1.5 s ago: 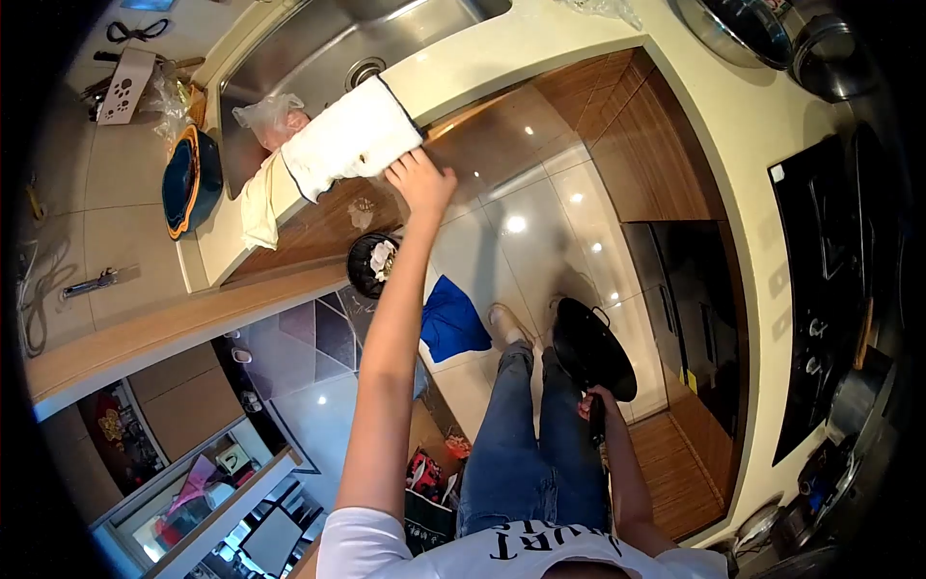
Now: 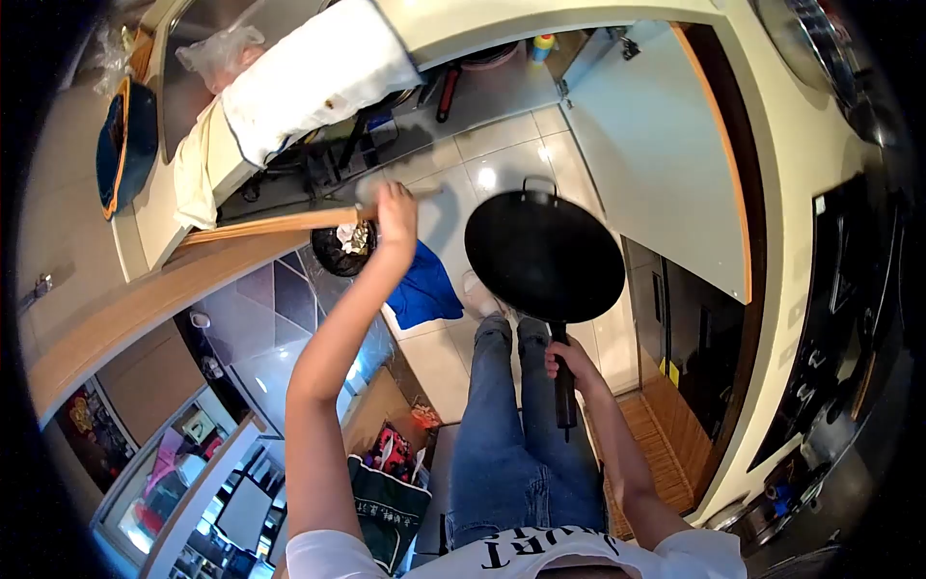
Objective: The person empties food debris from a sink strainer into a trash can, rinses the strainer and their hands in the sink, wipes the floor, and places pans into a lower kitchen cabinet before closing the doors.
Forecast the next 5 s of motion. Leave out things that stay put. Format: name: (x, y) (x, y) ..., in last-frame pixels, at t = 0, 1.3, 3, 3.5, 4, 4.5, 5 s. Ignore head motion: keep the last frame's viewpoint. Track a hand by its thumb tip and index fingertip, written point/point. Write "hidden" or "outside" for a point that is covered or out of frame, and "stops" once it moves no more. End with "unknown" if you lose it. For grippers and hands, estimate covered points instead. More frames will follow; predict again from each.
large black wok: (544, 256) (358, 110) hidden (364, 83) stops
nested small frying pans: (475, 61) (475, 61) (475, 61) (474, 52) (473, 44) (472, 37) (473, 99)
wood-grain cabinet door: (282, 224) (295, 279) (295, 279) (295, 279) (301, 294) (308, 312) (303, 315)
left hand: (401, 202)/(396, 194) (366, 408)/(363, 394) unknown
right hand: (548, 347)/(552, 347) (364, 151)/(368, 154) unknown

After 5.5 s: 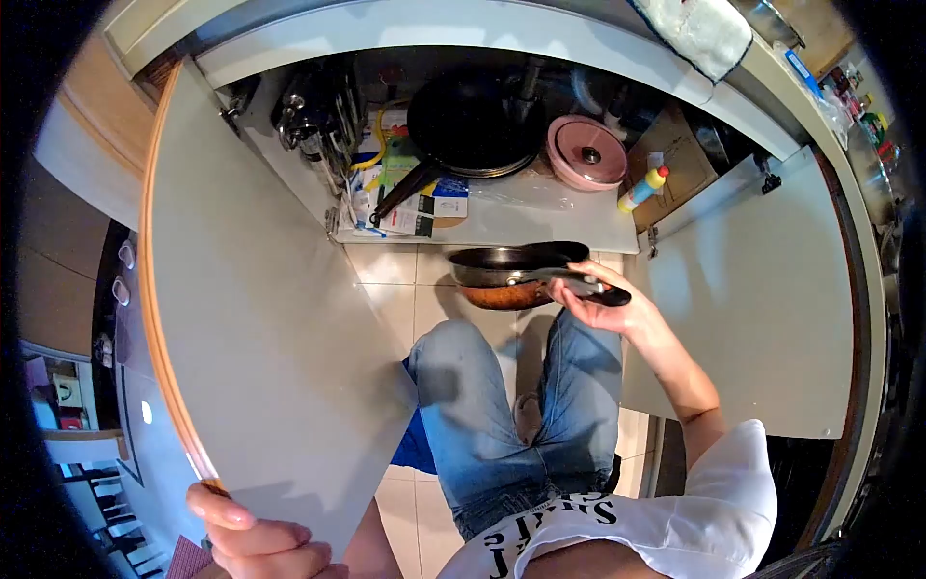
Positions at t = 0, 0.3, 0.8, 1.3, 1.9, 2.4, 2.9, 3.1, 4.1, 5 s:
nested small frying pans: (518, 275) (459, 227) (452, 102) (464, 115) (467, 125) (467, 125) (467, 125) hidden hidden hidden
wood-grain cabinet door: (268, 311) (252, 309) (273, 304) (294, 260) (292, 220) (404, 238) (406, 135) (392, 112) (374, 160) (374, 160)
wood-grain cabinet door: (745, 304) (745, 304) (745, 304) (745, 304) (745, 304) (745, 304) (745, 304) (766, 310) (607, 165) (717, 287)
black trash can: hidden hidden hidden hidden hidden hidden (402, 344) (402, 344) (341, 353) (341, 359)
left hand: outside/(330, 574) outside/(344, 564) outside/(333, 557) outside outside (520, 454)/(480, 430) (589, 136)/(591, 92) (563, 117)/(569, 78) (323, 407)/(320, 404) (341, 380)/(326, 377)
right hand: (576, 263)/(554, 276) (535, 185)/(504, 194) (466, 99)/(456, 103) (429, 143)/(422, 140) (415, 216)/(409, 223) (468, 260)/(457, 258) (711, 386)/(713, 374) (833, 455)/(847, 442) (672, 98)/(684, 64) (794, 220)/(845, 225)

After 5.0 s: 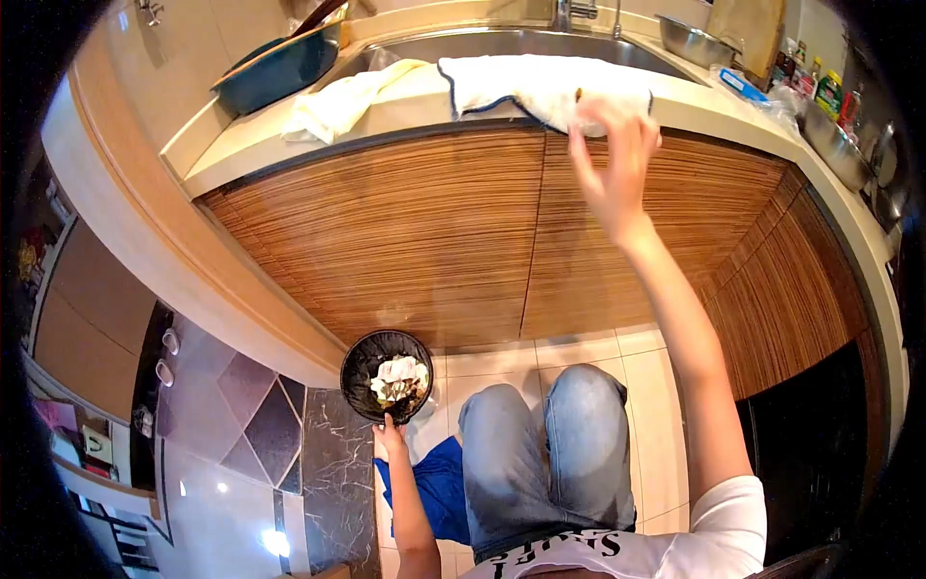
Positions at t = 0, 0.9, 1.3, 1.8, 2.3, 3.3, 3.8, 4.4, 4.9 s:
small brown food scrap: (579, 94) (582, 98) (590, 100) (584, 105) (583, 100) (668, 181) hidden hidden hidden
left hand: (386, 413)/(373, 416) (386, 412)/(378, 412) (382, 412)/(375, 413) (384, 410)/(379, 410) (383, 411)/(378, 411) (383, 411)/(380, 412) (380, 411)/(379, 413) (379, 411)/(377, 412) (401, 449)/(410, 452)
right hand: (576, 136)/(584, 116) (581, 106)/(593, 98) (591, 123)/(601, 112) (581, 113)/(592, 96) (582, 108)/(593, 92) (663, 185)/(677, 182) (689, 177)/(704, 191) (746, 165)/(727, 178) (714, 170)/(716, 169)

